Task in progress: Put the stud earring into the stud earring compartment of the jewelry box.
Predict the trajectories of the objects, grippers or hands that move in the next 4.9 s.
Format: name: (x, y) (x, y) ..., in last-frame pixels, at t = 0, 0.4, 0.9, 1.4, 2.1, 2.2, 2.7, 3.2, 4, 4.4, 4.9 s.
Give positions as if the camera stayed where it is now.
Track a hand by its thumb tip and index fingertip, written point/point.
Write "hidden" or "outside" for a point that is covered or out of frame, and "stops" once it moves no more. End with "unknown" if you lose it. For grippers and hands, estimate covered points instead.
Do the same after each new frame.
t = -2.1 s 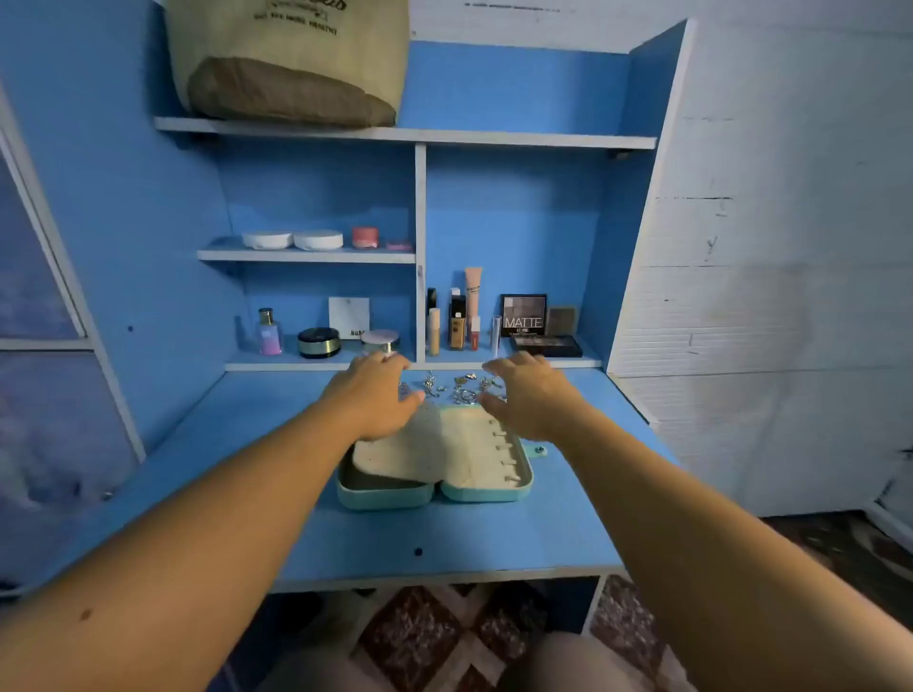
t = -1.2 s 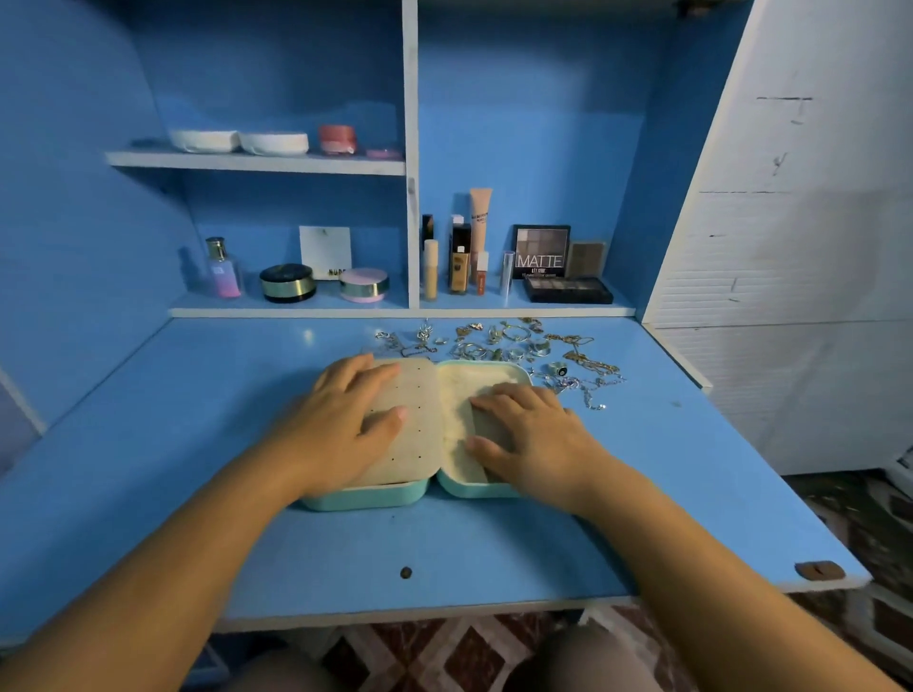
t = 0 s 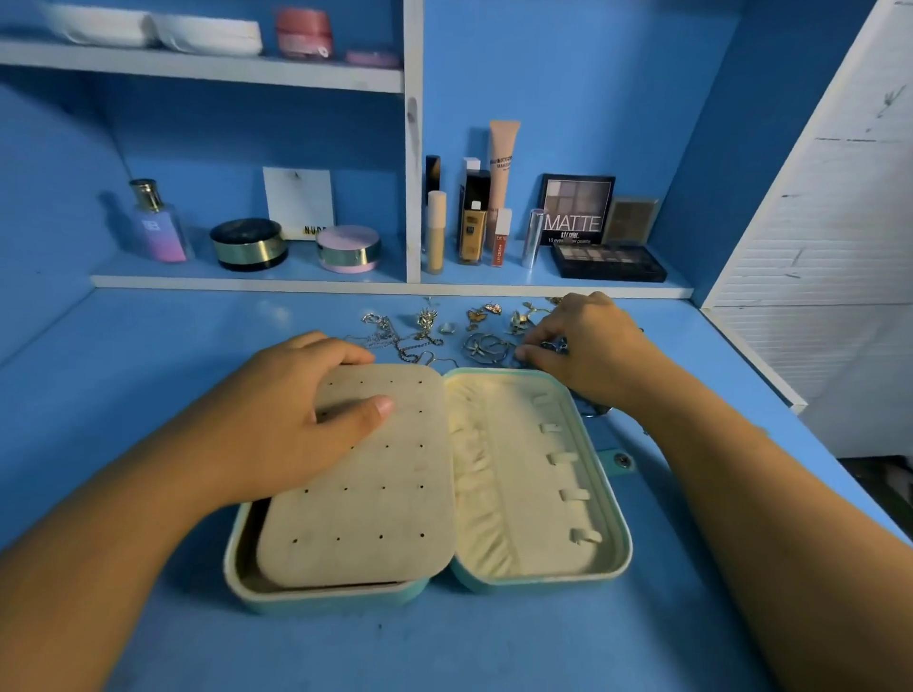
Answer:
beige perforated jewelry box flap: (365, 471) (365, 471) (365, 471) (365, 471) (365, 471) (365, 471) (365, 471) (365, 471) (459, 421) (541, 467) (531, 479)
green stud earring: hidden hidden (511, 387) (551, 313) (545, 304) (541, 307) (500, 424) (495, 437) (417, 233) (483, 372) (512, 413)
left hand: (390, 401)/(381, 354) (397, 395)/(383, 356) (388, 394)/(383, 354) (390, 396)/(385, 355) (514, 322)/(515, 305) (534, 304)/(539, 295) (495, 409)/(491, 421) (491, 422)/(486, 437) (406, 235)/(423, 242) (477, 364)/(486, 382) (508, 396)/(503, 410)
right hand: (513, 345)/(520, 343) (514, 345)/(518, 347) (516, 387)/(520, 386) (561, 312)/(558, 320) (554, 304)/(554, 314) (548, 310)/(548, 318) (546, 375)/(543, 363) (537, 367)/(528, 368) (555, 368)/(546, 383) (561, 368)/(547, 337) (554, 399)/(542, 364)

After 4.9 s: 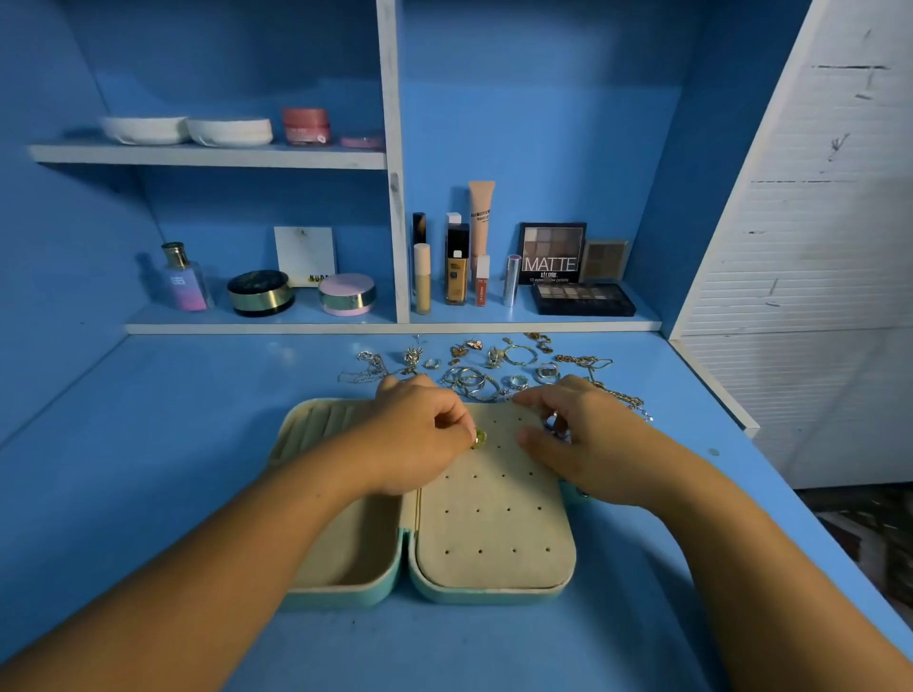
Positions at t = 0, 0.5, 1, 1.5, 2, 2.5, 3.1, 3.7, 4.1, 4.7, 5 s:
beige perforated jewelry box flap: (492, 495) (492, 495) (492, 495) (492, 495) (492, 495) (493, 480) (469, 449) (466, 450) (457, 450) (408, 428) (407, 437)
green stud earring: (479, 438) (481, 430) (514, 424) (513, 426) (509, 426) (473, 405) (471, 371) (481, 367) (470, 357) hidden hidden
left hand: (475, 423)/(472, 436) (477, 418)/(475, 433) (514, 417)/(513, 425) (510, 411)/(511, 424) (506, 419)/(515, 425) (466, 397)/(476, 399) (463, 372)/(479, 372) (473, 368)/(486, 375) (461, 355)/(499, 320) (402, 341)/(419, 307) (394, 342)/(408, 308)
right hand: (515, 425)/(508, 394) (587, 455)/(582, 426) (592, 463)/(573, 429) (594, 464)/(573, 427) (594, 451)/(571, 434) (556, 443)/(560, 466) (519, 392)/(508, 404) (519, 390)/(508, 404) (493, 384)/(488, 396) (523, 466)/(521, 441) (539, 417)/(536, 403)

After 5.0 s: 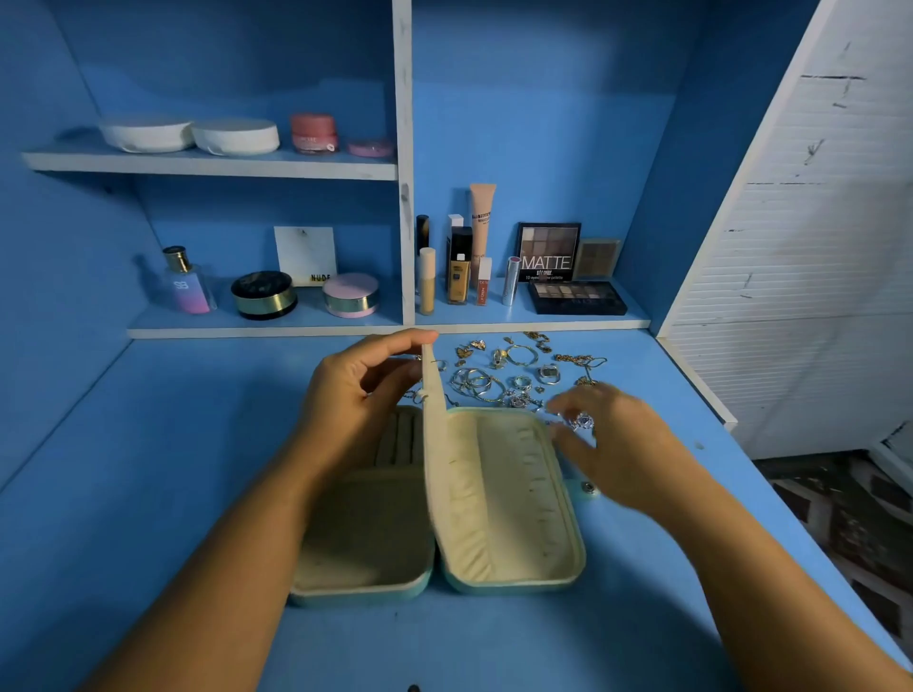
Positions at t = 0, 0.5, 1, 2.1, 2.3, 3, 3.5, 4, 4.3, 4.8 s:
right hand: (548, 421)/(544, 408) (547, 402)/(543, 400) (564, 396)/(562, 396) (556, 406)/(570, 416) (556, 403)/(569, 412) (556, 407)/(560, 410) (555, 406)/(558, 409) (523, 396)/(523, 402) (495, 444)/(493, 440) (499, 440)/(493, 440)

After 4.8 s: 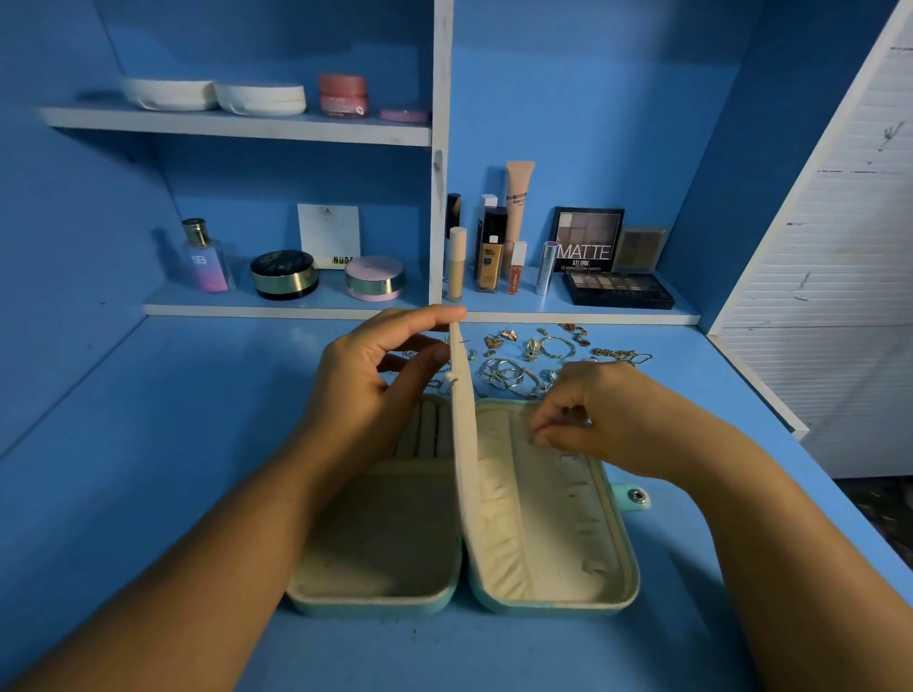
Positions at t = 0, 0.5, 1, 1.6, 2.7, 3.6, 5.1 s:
beige perforated jewelry box flap: (465, 439) (466, 438) (465, 436) (467, 437) (472, 438) (494, 454) (550, 520)
left hand: (450, 338)/(460, 299) (453, 339)/(461, 298) (452, 338)/(462, 297) (451, 340)/(463, 300) (455, 343)/(465, 302) (465, 354)/(469, 289) (491, 453)/(490, 405)
right hand: (535, 436)/(528, 435) (530, 434)/(524, 436) (481, 345)/(481, 341) (473, 349)/(468, 345) (467, 345)/(465, 345) (510, 317)/(486, 297) (625, 478)/(621, 426)

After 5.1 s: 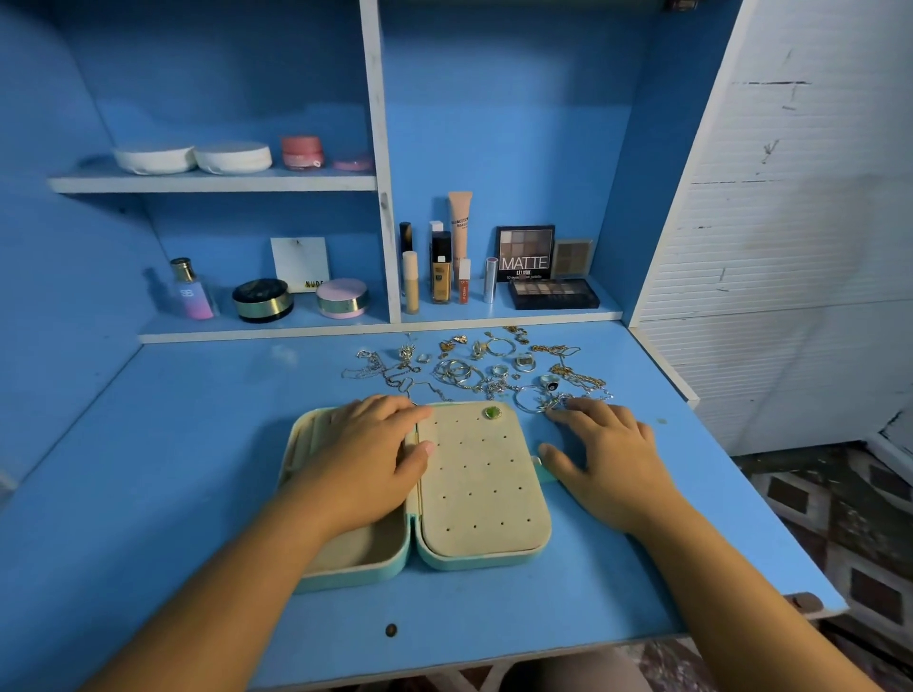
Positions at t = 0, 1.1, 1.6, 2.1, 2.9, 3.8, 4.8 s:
beige perforated jewelry box flap: (479, 478) (479, 478) (479, 478) (479, 478) (482, 475) (482, 476) (448, 442)
green stud earring: (478, 348) (479, 347) (470, 329) (477, 361) (491, 429) (500, 427) hidden
left hand: (434, 432)/(436, 396) (474, 340)/(486, 338) (458, 328)/(457, 334) (461, 429)/(461, 432) (486, 420)/(496, 425) (497, 420)/(502, 419) (479, 504)/(450, 377)
right hand: (543, 445)/(546, 406) (545, 442)/(546, 410) (544, 443)/(546, 410) (544, 441)/(536, 431) (540, 445)/(537, 450) (541, 439)/(536, 444) (479, 394)/(468, 389)

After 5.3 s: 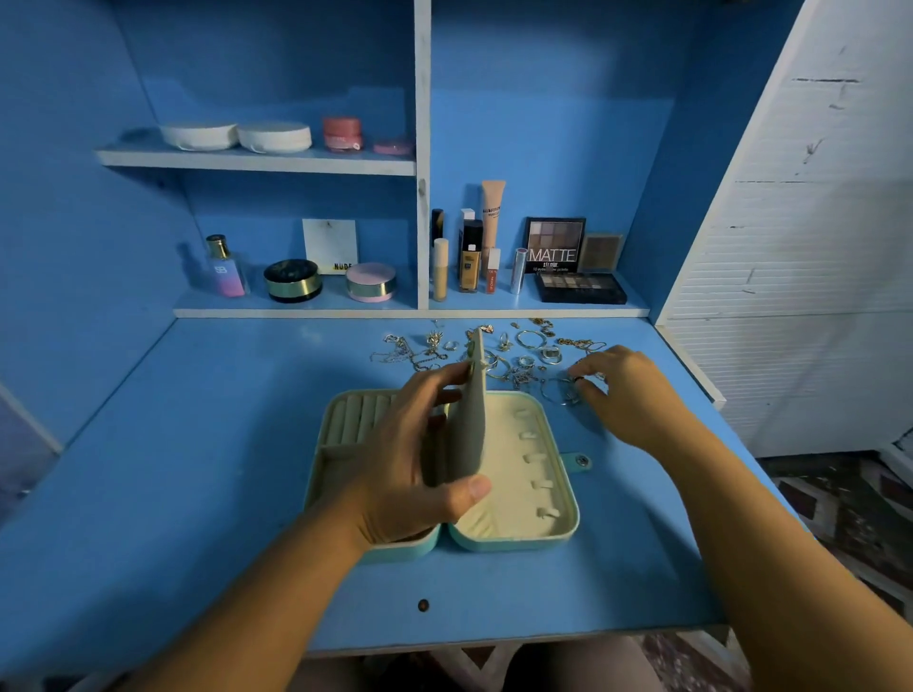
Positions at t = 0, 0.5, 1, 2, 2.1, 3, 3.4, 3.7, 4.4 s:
beige perforated jewelry box flap: (469, 425) (461, 424) (456, 420) (459, 418) (459, 418) (459, 419) (462, 420) (477, 424) (498, 437)
green stud earring: hidden hidden hidden hidden hidden hidden hidden (475, 371) (500, 378)
tiny earring back: hidden hidden (523, 361) (468, 371) (469, 371) hidden hidden hidden hidden
left hand: (489, 474)/(476, 370) (478, 470)/(466, 370) (468, 466)/(460, 370) (473, 466)/(458, 370) (473, 465)/(458, 369) (471, 467)/(461, 369) (476, 472)/(466, 371) (497, 482)/(476, 371) (512, 476)/(491, 370)
right hand: (582, 382)/(570, 374) (534, 378)/(534, 374) (529, 351)/(527, 360) (476, 368)/(469, 371) (474, 368)/(467, 371) (468, 367)/(463, 360) (473, 368)/(467, 363) (499, 363)/(489, 339) (529, 397)/(498, 377)

